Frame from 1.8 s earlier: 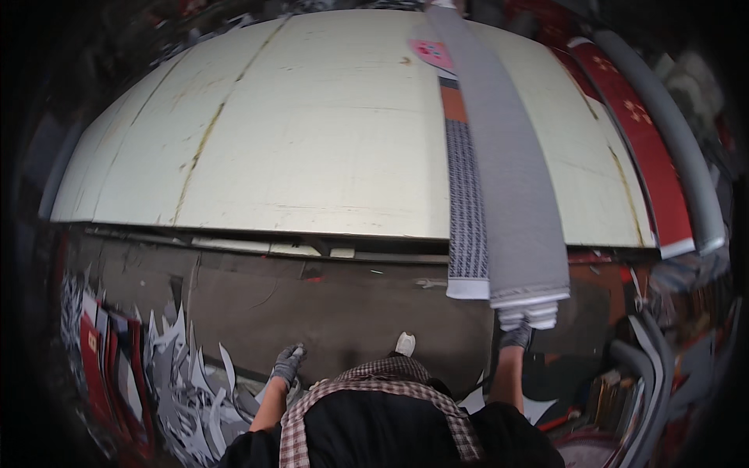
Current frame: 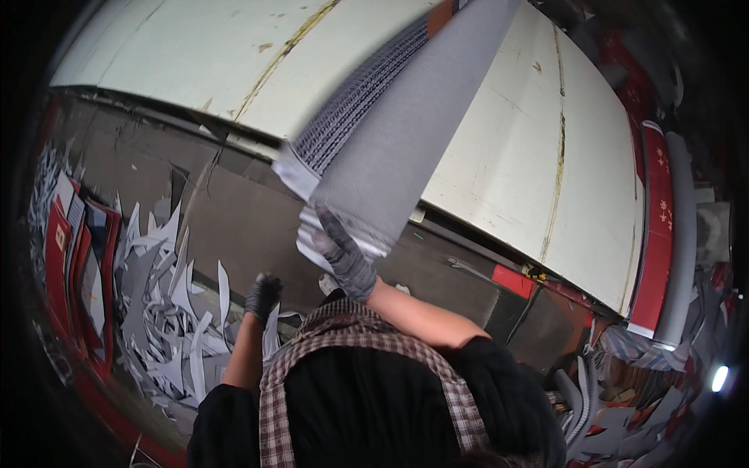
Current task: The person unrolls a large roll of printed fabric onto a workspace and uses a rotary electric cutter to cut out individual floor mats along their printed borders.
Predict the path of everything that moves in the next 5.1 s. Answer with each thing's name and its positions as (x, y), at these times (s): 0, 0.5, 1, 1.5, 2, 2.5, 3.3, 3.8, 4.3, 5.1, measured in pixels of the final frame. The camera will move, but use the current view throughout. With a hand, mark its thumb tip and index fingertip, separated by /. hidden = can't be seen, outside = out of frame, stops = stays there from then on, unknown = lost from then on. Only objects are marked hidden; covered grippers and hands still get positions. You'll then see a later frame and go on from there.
grey-backed printed fabric roll: (415, 123) (342, 49) (237, 19) (199, 22) (164, 18) outside (119, 24) (97, 36) (101, 32) hidden
left hand: (266, 282)/(267, 278) (208, 303)/(218, 298) (162, 252)/(170, 246) (126, 283)/(137, 279) (98, 165)/(105, 162) (139, 97)/(153, 103) (110, 107)/(122, 104) (78, 130)/(85, 125) (62, 152)/(70, 151) (65, 127)/(70, 127)
right hand: (331, 232)/(332, 206) (290, 150)/(316, 125) (183, 111)/(197, 91) (154, 66)/(163, 56) (173, 59)/(196, 51) (193, 72)/(192, 80) (131, 82)/(137, 88) (103, 65)/(113, 58) (100, 54)/(107, 43) (85, 56)/(93, 48)

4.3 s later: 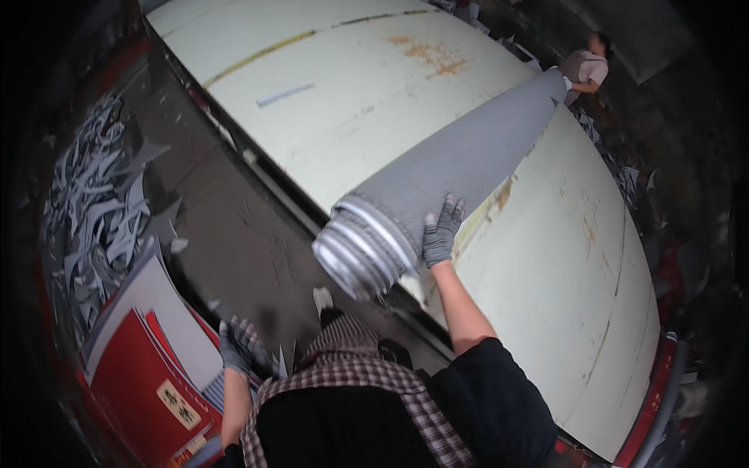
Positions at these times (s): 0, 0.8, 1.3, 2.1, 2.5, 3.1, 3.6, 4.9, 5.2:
grey-backed printed fabric roll: (462, 158) (330, 57) (295, 39) (220, 2) (237, 2) outside outside outside outside
left hand: (224, 319)/(239, 313) (193, 207)/(205, 212) (151, 169)/(161, 174) (96, 169)/(95, 167) (113, 107)/(117, 112) (177, 30)/(180, 35) (177, 37)/(180, 41) (138, 70)/(142, 73) (135, 60)/(139, 62)
right hand: (433, 212)/(452, 197) (302, 92)/(324, 87) (281, 112)/(303, 101) (152, 95)/(151, 92) (210, 40)/(220, 47) (192, 30)/(197, 39) (190, 20)/(199, 28) (189, 9)/(199, 3) (199, 1)/outside

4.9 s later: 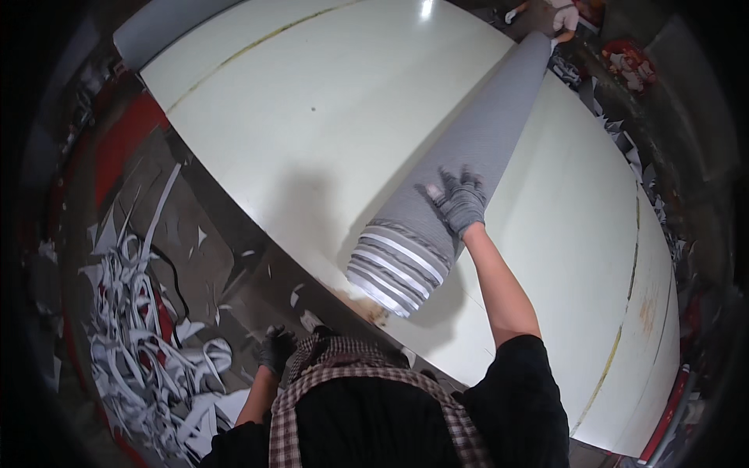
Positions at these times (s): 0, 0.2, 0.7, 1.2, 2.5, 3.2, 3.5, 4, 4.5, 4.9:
grey-backed printed fabric roll: (468, 152) (444, 125) (366, 74) (295, 40) (254, 21) (250, 21) (254, 29) (259, 55) (271, 33) (283, 30)
left hand: (270, 324)/(283, 324) (222, 278)/(236, 275) (182, 262)/(195, 258) (153, 208)/(165, 205) (198, 68)/(209, 74) (201, 58)/(212, 67) (201, 66)/(215, 70) (213, 67)/(232, 86) (217, 70)/(231, 85) (220, 74)/(234, 88)
right hand: (437, 189)/(456, 166) (445, 146)/(453, 141) (338, 95)/(367, 87) (264, 63)/(281, 51) (237, 55)/(256, 61) (231, 68)/(235, 75) (234, 85)/(235, 93) (242, 103)/(247, 109) (245, 89)/(250, 93) (250, 98)/(252, 102)

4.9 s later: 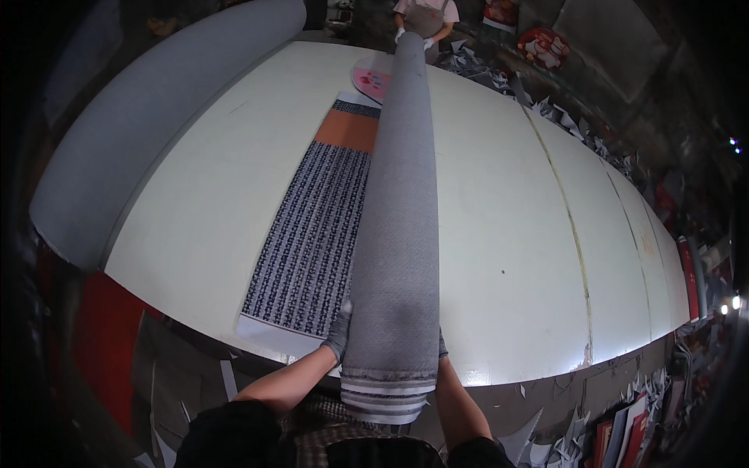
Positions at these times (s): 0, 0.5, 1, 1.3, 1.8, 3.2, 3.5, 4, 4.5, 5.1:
grey-backed printed fabric roll: (398, 199) (445, 231) (498, 246) (534, 264) (566, 273) (629, 287) (623, 273) (635, 271) (636, 267) (636, 265)
left hand: (346, 300)/(370, 305) (425, 370)/(423, 329) (520, 390)/(529, 354) (542, 375)/(544, 348) (564, 377)/(574, 350) (639, 356)/(647, 341) (630, 354)/(635, 342) (642, 342)/(647, 330) (624, 345)/(623, 331) (608, 342)/(602, 351)
right hand: (435, 314)/(417, 312) (513, 368)/(497, 363) outside outside (532, 464)/(524, 463) (590, 442)/(585, 443) (594, 438)/(590, 436) (621, 405)/(617, 406) (631, 385)/(629, 388) (647, 337)/(644, 339)

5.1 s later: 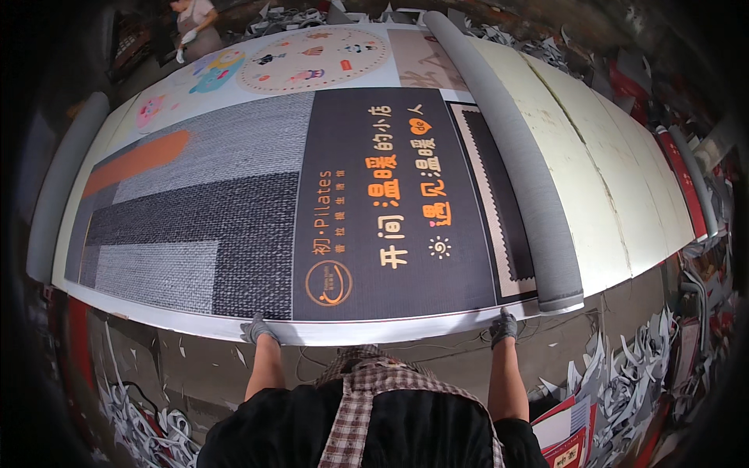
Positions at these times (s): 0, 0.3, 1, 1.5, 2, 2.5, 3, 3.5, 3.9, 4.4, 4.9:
grey-backed printed fabric roll: (334, 152) (363, 150) (451, 172) (520, 169) (591, 194) (617, 202) (485, 138) (485, 138) (662, 207) (669, 217) (667, 221)
left hand: (257, 313)/(240, 325) (272, 320)/(252, 328) (395, 328)/(366, 328) (477, 306)/(460, 292) (577, 290)/(571, 276) (625, 273)/(623, 259) (646, 268)/(647, 257) (648, 264)/(646, 254) (659, 255)/(658, 246) stops
right hand: (501, 307)/(504, 310) (521, 291)/(535, 271) (629, 288)/(631, 289) (550, 383)/(547, 385) (590, 367)/(585, 369) (639, 345)/(634, 345) (619, 378)/(614, 379) (667, 299)/(665, 301) (660, 280)/(658, 280) (648, 263)/(645, 263) (646, 271)/(644, 272)

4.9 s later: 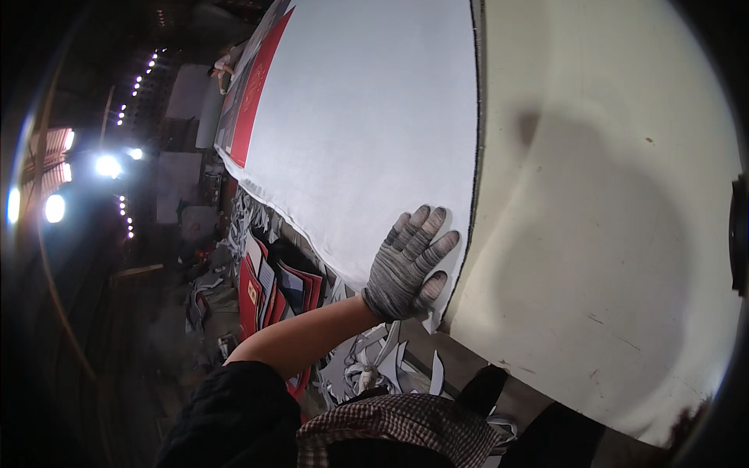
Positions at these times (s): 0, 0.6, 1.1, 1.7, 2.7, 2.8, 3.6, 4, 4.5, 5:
grey-backed printed fabric roll: (275, 99) (225, 116) (255, 93) stops
yellow electric rotary cutter: hidden hidden hidden (259, 308) (245, 229) (250, 225) (265, 213) (261, 208) (265, 178) (277, 127)
left hand: (438, 276)/(454, 234) (465, 272)/(474, 224) (359, 381)/(372, 371) (252, 320)/(268, 305) (240, 235)/(245, 230) (238, 229)/(244, 224) (234, 181)/(240, 177) (235, 170)/(243, 167) (251, 165)/(253, 160) (252, 163)/(254, 161)

